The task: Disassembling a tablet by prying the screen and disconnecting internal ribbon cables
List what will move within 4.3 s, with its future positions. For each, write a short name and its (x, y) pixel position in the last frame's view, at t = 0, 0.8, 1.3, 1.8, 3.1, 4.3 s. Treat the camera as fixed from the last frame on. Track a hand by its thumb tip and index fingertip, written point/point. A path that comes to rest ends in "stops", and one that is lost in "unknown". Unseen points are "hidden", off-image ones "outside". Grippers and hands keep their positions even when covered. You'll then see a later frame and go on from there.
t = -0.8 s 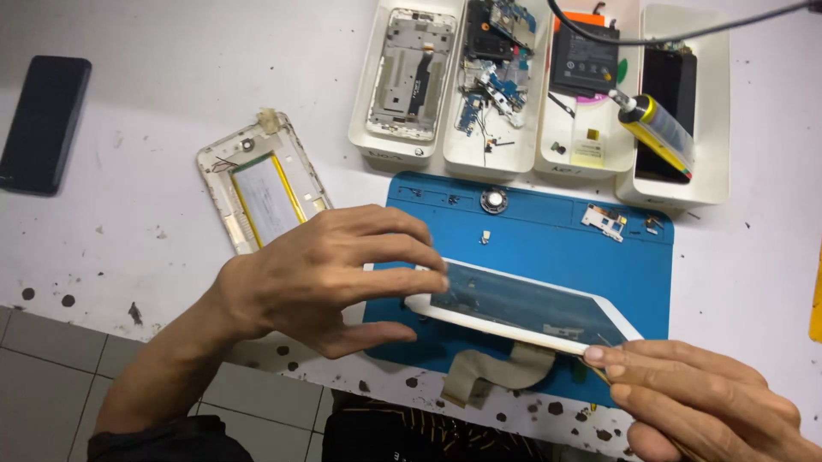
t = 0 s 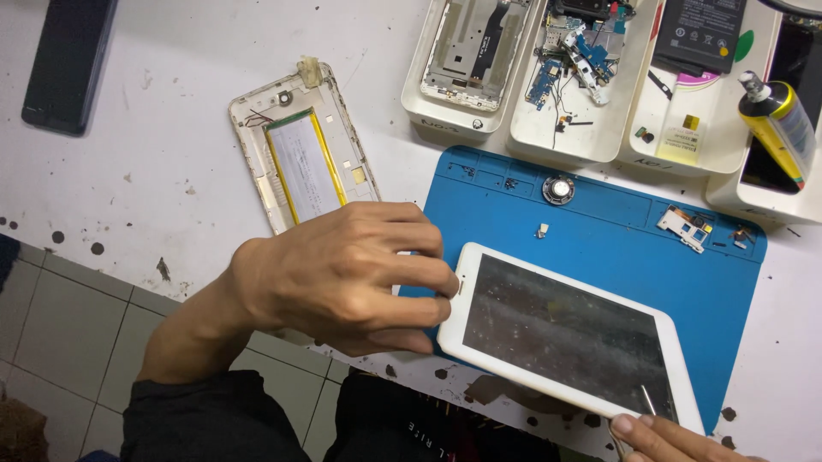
white tablet screen assembly: (568, 336) (560, 339) (598, 313) (665, 327) (667, 308) (597, 289)
brass metal pry tool: (618, 448) (608, 446) outside outside outside outside
left hand: (443, 353)/(426, 311) (458, 299)/(395, 279) (520, 282)/(554, 262) (580, 279)/(643, 300) (657, 241)/(571, 246) (613, 204)/(604, 210)
right hand: outside/(612, 422) outside/(608, 449) (785, 410)/(742, 372) outside/(791, 318) outside (821, 174)/(748, 197)

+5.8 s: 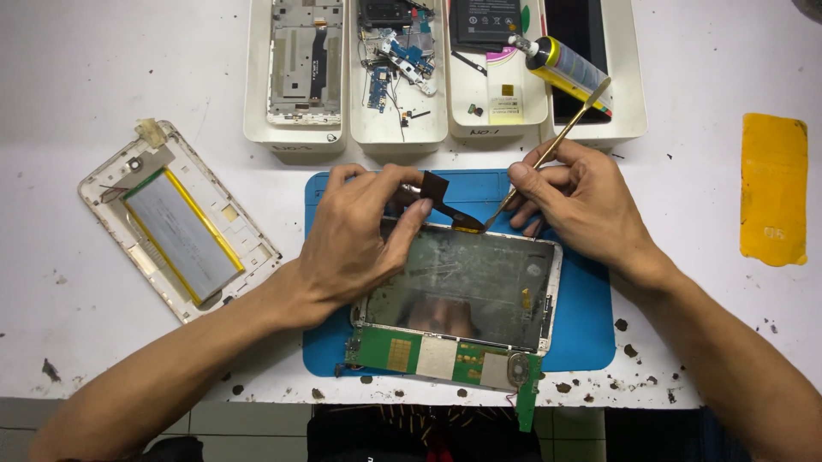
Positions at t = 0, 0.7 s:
left hand: (424, 202)/(424, 185) (324, 294)/(322, 237)
right hand: (509, 169)/(512, 175) (525, 190)/(527, 181)

